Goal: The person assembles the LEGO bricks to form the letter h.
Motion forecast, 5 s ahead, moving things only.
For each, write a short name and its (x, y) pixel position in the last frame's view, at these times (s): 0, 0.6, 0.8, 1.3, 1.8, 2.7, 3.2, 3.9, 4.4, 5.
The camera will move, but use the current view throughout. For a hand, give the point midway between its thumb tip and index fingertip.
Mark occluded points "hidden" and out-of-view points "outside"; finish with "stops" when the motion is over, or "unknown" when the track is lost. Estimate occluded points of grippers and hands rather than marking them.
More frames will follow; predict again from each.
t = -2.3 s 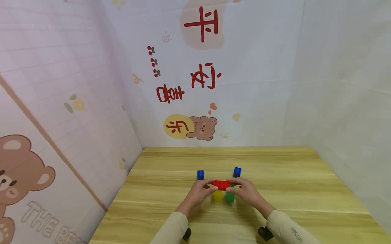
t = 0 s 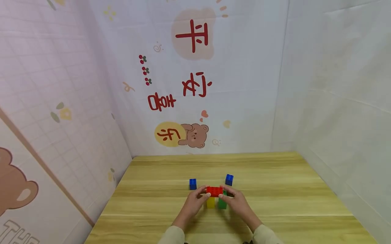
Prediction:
left hand: (209, 192) (209, 190) (209, 189) (209, 190) (203, 186) (189, 173) (190, 171) (191, 180) stops

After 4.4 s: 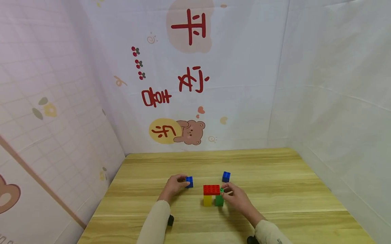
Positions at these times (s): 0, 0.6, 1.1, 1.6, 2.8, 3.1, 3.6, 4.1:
square blue brick: (189, 182) (188, 180) (187, 179) (188, 179) (206, 181) (207, 184) stops
left hand: (188, 181) (186, 180) (184, 179) (187, 178) (205, 180) (207, 184) stops

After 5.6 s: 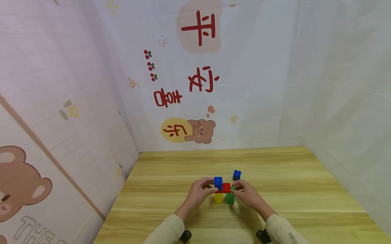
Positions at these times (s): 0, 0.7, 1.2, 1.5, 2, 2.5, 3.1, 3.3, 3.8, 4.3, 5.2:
square blue brick: (237, 175) (237, 175) (237, 175) (237, 175) (237, 175) (236, 176) (232, 172) (228, 166) (221, 164) (220, 163) (217, 174)
right hand: (232, 192) (239, 188) (251, 179) (246, 177) (241, 177) (240, 177) (235, 173) (231, 167) (224, 165) (222, 163) (219, 174)

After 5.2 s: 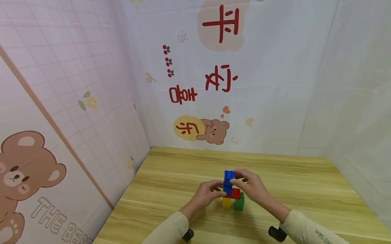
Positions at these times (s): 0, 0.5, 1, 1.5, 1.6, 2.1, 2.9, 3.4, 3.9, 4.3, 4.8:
right hand: (231, 178) (230, 181) (228, 182) (229, 182) (229, 183) (230, 183) (229, 183) (230, 183) (229, 182) (231, 183) (244, 186)

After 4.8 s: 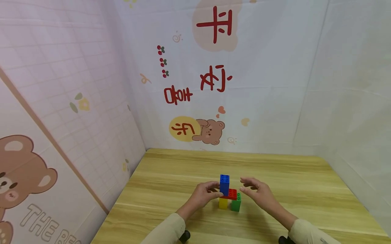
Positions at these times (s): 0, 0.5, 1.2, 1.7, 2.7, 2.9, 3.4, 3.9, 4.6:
left hand: (223, 191) (223, 191) (223, 193) (224, 190) (223, 192) (223, 194) (222, 196) (222, 199) (222, 201)
right hand: (241, 185) (239, 197) (239, 199) (239, 198) (239, 201) (238, 203) (238, 205) stops

